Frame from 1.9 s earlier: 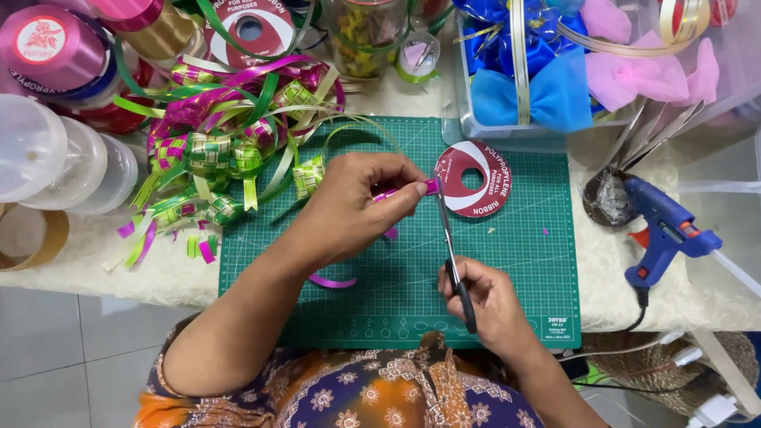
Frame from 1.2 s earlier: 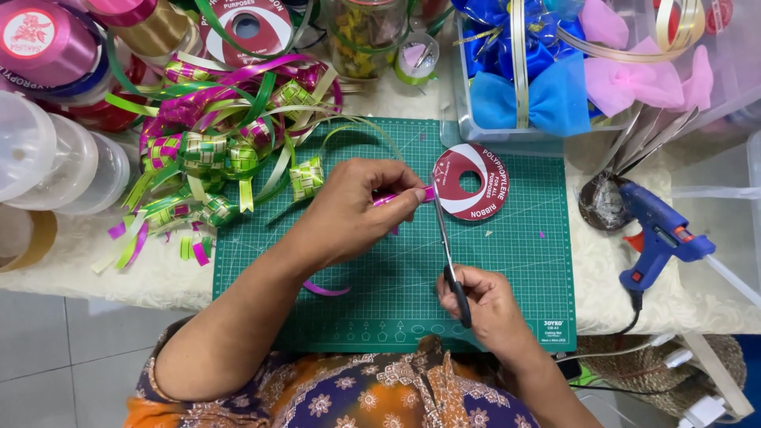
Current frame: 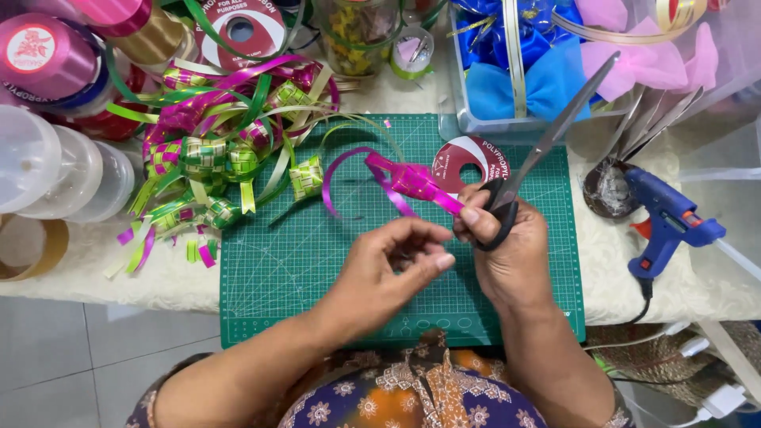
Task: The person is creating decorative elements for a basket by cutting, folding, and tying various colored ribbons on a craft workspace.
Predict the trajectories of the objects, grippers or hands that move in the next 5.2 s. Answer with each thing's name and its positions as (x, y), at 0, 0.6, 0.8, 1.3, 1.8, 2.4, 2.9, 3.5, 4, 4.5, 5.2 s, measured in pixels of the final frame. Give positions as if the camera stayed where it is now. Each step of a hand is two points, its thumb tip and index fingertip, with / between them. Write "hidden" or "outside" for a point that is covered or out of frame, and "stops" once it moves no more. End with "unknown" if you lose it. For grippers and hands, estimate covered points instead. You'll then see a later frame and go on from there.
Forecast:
black-handled scissors: (518, 178) (501, 174) (451, 229) (440, 253) (436, 248) (434, 246) (431, 244) (431, 241) (429, 244) (479, 194) (510, 200)
magenta woven ribbon ornament with long tails: (411, 181) (387, 146) (372, 116) (369, 109) (366, 112) (365, 108) (364, 110) (366, 109) (356, 104) (411, 214) (401, 204)
left hand: (450, 262)/(451, 241) (427, 191)/(419, 185) (414, 168)/(408, 161) (409, 161)/(407, 148) (410, 157)/(404, 150) (406, 156)/(401, 149) (406, 156)/(402, 147) (406, 153)/(399, 147) (398, 144)/(390, 140) (441, 215)/(449, 212) (437, 211)/(446, 202)
right hand: (463, 210)/(467, 212) (450, 217)/(451, 225) (442, 281)/(429, 276) (433, 297)/(430, 298) (425, 288)/(433, 296) (420, 284)/(430, 294) (419, 280)/(431, 296) (418, 277)/(431, 290) (419, 280)/(430, 296) (470, 221)/(451, 224) (449, 220)/(454, 231)

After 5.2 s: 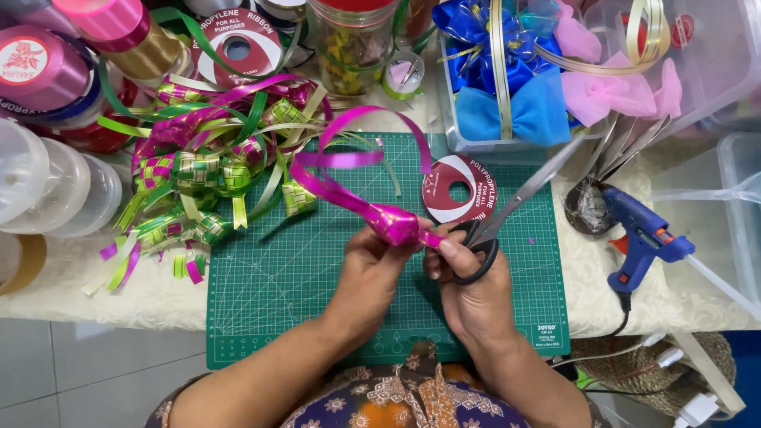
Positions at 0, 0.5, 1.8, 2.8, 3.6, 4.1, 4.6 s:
black-handled scissors: (497, 221) (494, 222) (430, 270) stops
magenta woven ribbon ornament with long tails: (392, 224) (381, 201) (351, 147) (321, 132) (376, 156) (391, 160) (379, 176)
left hand: (427, 230)/(436, 221) (429, 221)/(414, 193) (395, 174)/(388, 165) (365, 155)/(358, 148) (416, 188)/(407, 164) (373, 129)/(384, 108) (262, 39)/(284, 36)
right hand: (438, 240)/(443, 250) (436, 255)/(441, 263) (422, 307)/(429, 318) (431, 300)/(444, 303) (414, 195)/(414, 205) (425, 199)/(424, 213) (416, 212)/(418, 225)

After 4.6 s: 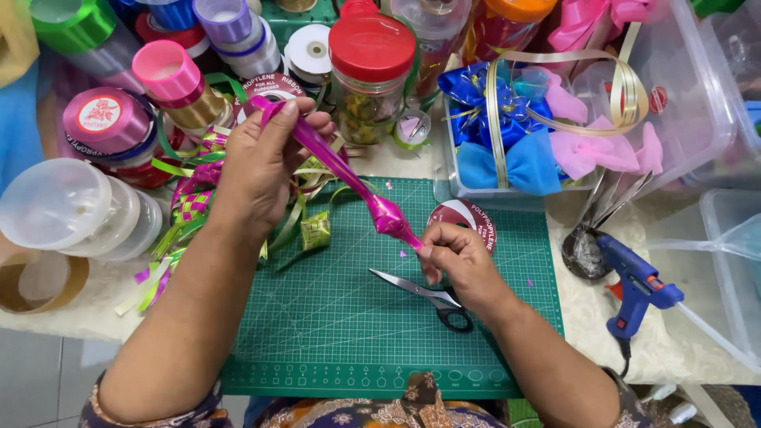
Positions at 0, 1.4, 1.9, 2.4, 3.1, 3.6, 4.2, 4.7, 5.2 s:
magenta woven ribbon ornament with long tails: (385, 215) (396, 148) (465, 139) (497, 143) (462, 125) (448, 146) (444, 146) (449, 145) (441, 179)
left hand: (294, 104)/(312, 100) outside (309, 9)/outside (314, 16)/(308, 4) (471, 135)/(479, 105) (438, 144)/(431, 129) (347, 88)/(340, 85) (314, 54)/(308, 68) (285, 16)/(297, 5)
right hand: (418, 248)/(420, 260) (386, 157)/(388, 118) (431, 144)/(444, 109) (456, 137)/(464, 120) (463, 140)/(471, 150) (450, 151)/(453, 164) (463, 159)/(463, 164) (472, 160)/(474, 167) (435, 181)/(439, 183)

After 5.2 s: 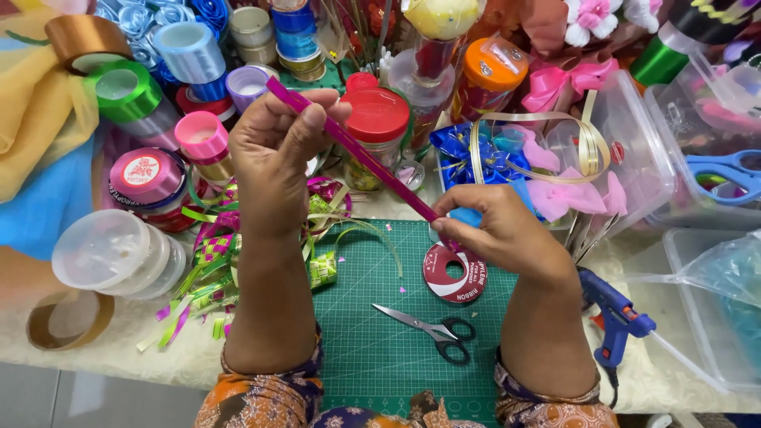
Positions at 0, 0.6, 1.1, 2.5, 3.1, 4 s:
black-handled scissors: (432, 331) (432, 331) (432, 331) (444, 336) (475, 335) (437, 327)
magenta woven ribbon ornament with long tails: (438, 224) (421, 201) (402, 249) (330, 290) (370, 262) (380, 262)
left hand: (320, 109)/(326, 97) (453, 200)/(445, 194) (454, 193)/(481, 231) (428, 211)/(423, 230) (413, 252)/(410, 267) (418, 258)/(414, 275)
right hand: (432, 223)/(436, 225) (454, 193)/(460, 179) (477, 200)/(473, 205) (464, 358)/(466, 335) (463, 373)/(460, 361) (426, 358)/(427, 365)

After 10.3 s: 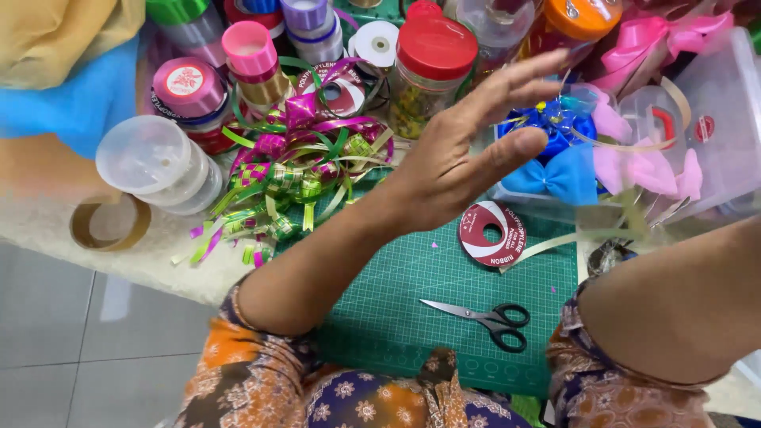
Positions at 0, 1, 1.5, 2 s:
long gold-striped cream ribbon: hidden (459, 87) (351, 152) (341, 274)
left hand: (527, 148)/(550, 67) (474, 150)/(500, 131) (139, 49)/(158, 13) (27, 54)/(29, 42)

